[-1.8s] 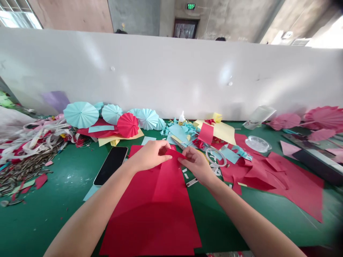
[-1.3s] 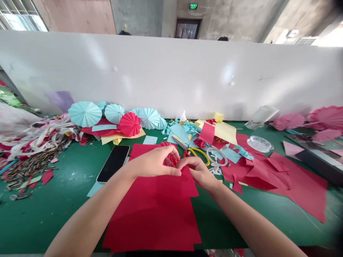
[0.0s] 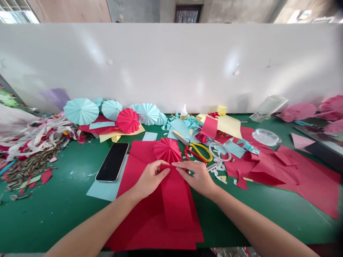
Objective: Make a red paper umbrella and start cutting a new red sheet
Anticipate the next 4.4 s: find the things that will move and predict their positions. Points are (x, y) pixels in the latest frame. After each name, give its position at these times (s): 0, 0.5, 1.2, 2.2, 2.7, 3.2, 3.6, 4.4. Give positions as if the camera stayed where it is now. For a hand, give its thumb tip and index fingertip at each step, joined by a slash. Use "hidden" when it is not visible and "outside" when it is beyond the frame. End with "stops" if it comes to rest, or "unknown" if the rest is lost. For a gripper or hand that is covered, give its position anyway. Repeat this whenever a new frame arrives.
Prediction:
left hand: (172, 168)/(172, 167) (169, 164)/(172, 167) (172, 170)/(173, 170) (172, 172)/(173, 171) (169, 165)/(170, 169) (172, 170)/(172, 170) (173, 172)/(174, 176) (167, 163)/(170, 170)
right hand: (179, 169)/(171, 165) (180, 169)/(170, 166) (173, 172)/(171, 171) (174, 170)/(172, 173) (176, 166)/(175, 168) (175, 168)/(174, 170) (174, 171)/(172, 174) (179, 163)/(181, 169)

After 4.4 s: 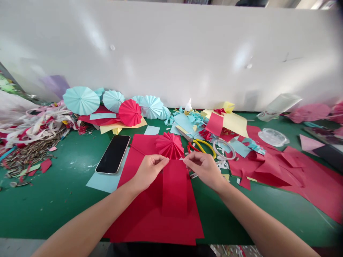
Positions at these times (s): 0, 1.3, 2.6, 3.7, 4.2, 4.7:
red paper strip: (175, 188) (169, 200) (155, 196) (155, 196) (146, 194) (145, 192)
metal craft knife: (214, 165) (214, 165) (204, 163) (203, 139) (188, 147) (181, 163)
left hand: (170, 159)/(173, 165) (177, 172)/(171, 183) (171, 170)/(165, 167) (170, 180)/(175, 178) (159, 177)/(165, 177) (156, 174)/(160, 175)
right hand: (183, 159)/(185, 165) (178, 172)/(177, 177) (200, 163)/(204, 165) (217, 138)/(214, 138) (199, 158)/(196, 149) (195, 173)/(185, 165)

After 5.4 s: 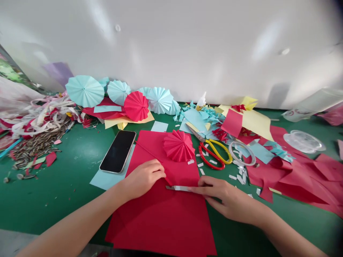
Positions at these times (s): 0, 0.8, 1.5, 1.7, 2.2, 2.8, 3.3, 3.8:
red paper strip: (151, 199) (157, 196) stops
metal craft knife: (188, 189) (189, 194) (191, 197) (190, 197) (191, 197) (190, 195) (189, 191) (191, 195)
left hand: (162, 175)/(166, 178) (155, 190)/(165, 177) (159, 189)/(170, 179) (162, 194)/(171, 180) (162, 198)/(171, 182) (163, 198)/(171, 182) (163, 199)/(170, 183) (164, 204)/(174, 183)
right hand: (206, 194)/(186, 190) (202, 203)/(184, 191) (204, 207)/(186, 194) (205, 208)/(186, 194) (205, 208)/(187, 196) (202, 204)/(185, 192) (200, 200)/(183, 189) (204, 206)/(186, 193)

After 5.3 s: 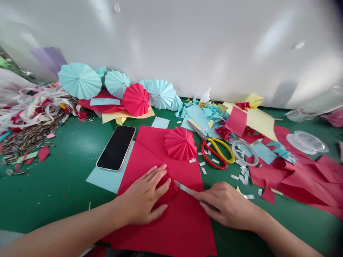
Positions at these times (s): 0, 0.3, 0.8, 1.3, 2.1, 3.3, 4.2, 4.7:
red paper strip: (159, 196) (158, 197) (158, 197) (157, 198) (158, 197) (162, 202) (177, 207) (170, 204)
metal craft knife: (192, 193) (191, 191) (190, 189) (187, 186) (194, 182) (237, 206) stops
left hand: (164, 205)/(172, 182) (165, 205)/(172, 183) (165, 206)/(172, 182) (167, 207)/(171, 183) (165, 203)/(168, 183) (161, 187)/(165, 175) (176, 175)/(179, 172) (176, 174)/(179, 179)
right hand: (202, 202)/(187, 192) (201, 200)/(186, 190) (199, 195)/(183, 184) (195, 191)/(182, 183) (199, 186)/(188, 177) (174, 188)/(175, 185) (190, 177)/(182, 176) (187, 184)/(179, 178)

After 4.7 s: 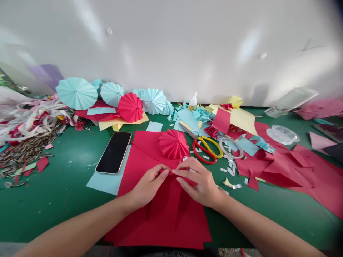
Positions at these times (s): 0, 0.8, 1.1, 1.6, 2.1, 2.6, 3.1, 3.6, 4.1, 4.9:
red paper strip: (166, 196) (169, 201) (170, 204) (169, 203) (168, 199) (170, 202) (172, 210) (171, 212) (169, 210) (168, 209)
left hand: (170, 169)/(173, 174) (173, 175)/(175, 176) (173, 176)/(175, 176) (171, 175)/(174, 177) (171, 177)/(173, 176) (173, 179)/(174, 180) (168, 171)/(169, 181) (172, 179)/(173, 181) (171, 176)/(171, 180) (170, 175)/(171, 179)
right hand: (180, 177)/(172, 173) (180, 178)/(173, 179) (177, 183)/(172, 174) (175, 178)/(173, 176) (176, 177)/(172, 176) (176, 178)/(173, 179) (178, 174)/(177, 178) (176, 180)/(176, 183) (178, 176)/(178, 181) (181, 175)/(181, 182)

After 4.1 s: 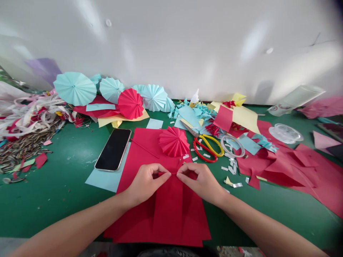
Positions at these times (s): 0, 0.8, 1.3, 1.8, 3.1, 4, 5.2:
red paper strip: (169, 208) (168, 207) (170, 216) (165, 209) (165, 218) (166, 205) (158, 189)
metal craft knife: (225, 191) (225, 191) (225, 191) (225, 191) (225, 191) (225, 191) (207, 180)
left hand: (172, 174)/(171, 178) (170, 173)/(171, 177) (173, 184)/(173, 189) (170, 175)/(170, 181) (173, 186)/(174, 192) (170, 177)/(172, 183) (165, 181)/(170, 180)
right hand: (179, 174)/(178, 179) (181, 174)/(181, 180) (180, 182)/(179, 189) (182, 176)/(185, 184) (179, 186)/(180, 192) (182, 180)/(186, 188) (201, 181)/(204, 173)

